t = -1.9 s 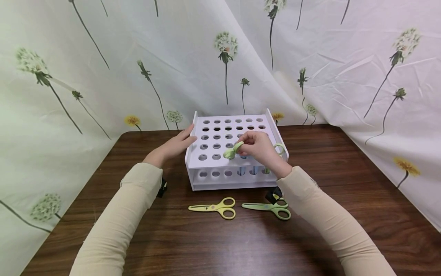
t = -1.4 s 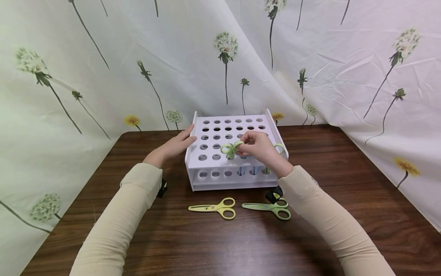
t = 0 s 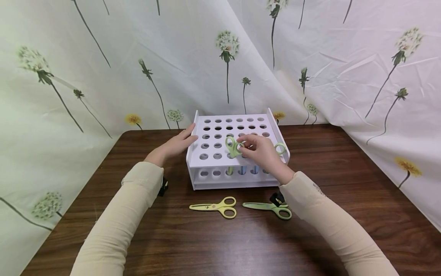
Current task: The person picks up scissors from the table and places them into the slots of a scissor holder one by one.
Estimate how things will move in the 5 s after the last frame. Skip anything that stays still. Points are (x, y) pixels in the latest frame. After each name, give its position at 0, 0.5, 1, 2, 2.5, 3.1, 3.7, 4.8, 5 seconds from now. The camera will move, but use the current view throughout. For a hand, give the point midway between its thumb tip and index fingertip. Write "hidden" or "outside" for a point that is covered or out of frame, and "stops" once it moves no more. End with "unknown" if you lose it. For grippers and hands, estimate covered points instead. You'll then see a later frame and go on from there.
right hand: (229, 146) (228, 149) (235, 150) (261, 173) (267, 184) (269, 191) (268, 198) (270, 204) (270, 205)

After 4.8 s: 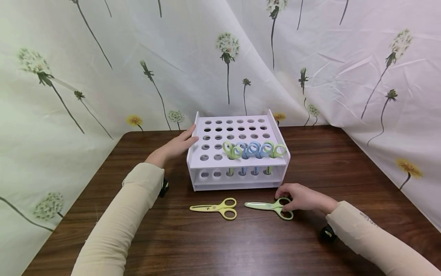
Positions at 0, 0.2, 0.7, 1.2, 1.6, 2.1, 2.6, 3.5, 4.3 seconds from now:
light green scissors: (273, 207) (273, 206) (272, 202) (269, 187) (267, 176) (263, 149) (258, 140) (249, 130) (240, 128)
right hand: (271, 205) (271, 206) (270, 202) (266, 187) (265, 171) (265, 146) (260, 135) (250, 119) (238, 115)

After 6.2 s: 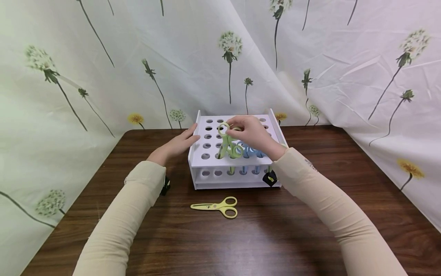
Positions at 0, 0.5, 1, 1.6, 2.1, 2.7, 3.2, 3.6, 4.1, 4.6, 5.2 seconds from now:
light green scissors: (226, 142) (222, 146) (220, 152) stops
right hand: (217, 129) (212, 134) (209, 139) (210, 141) (213, 140) (216, 142) (220, 149) (220, 157) (220, 168) (221, 174) (219, 184)

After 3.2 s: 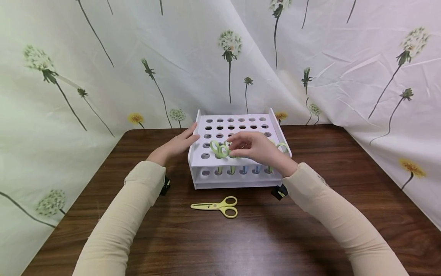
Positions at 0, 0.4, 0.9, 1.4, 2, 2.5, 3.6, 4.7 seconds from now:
right hand: (220, 149) (220, 157) (220, 168) (221, 173) (219, 183) (218, 189) (217, 203) (219, 200)

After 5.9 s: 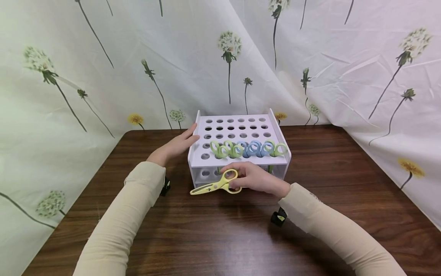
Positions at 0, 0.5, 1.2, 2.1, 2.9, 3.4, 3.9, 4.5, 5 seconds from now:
yellow scissors: (218, 185) (216, 179) (215, 155) (216, 138) (215, 136) (213, 139) (209, 142) (208, 146) (207, 150)
right hand: (215, 179) (214, 168) (214, 142) (213, 124) (209, 120) (206, 123) (201, 126) (198, 132) (195, 138)

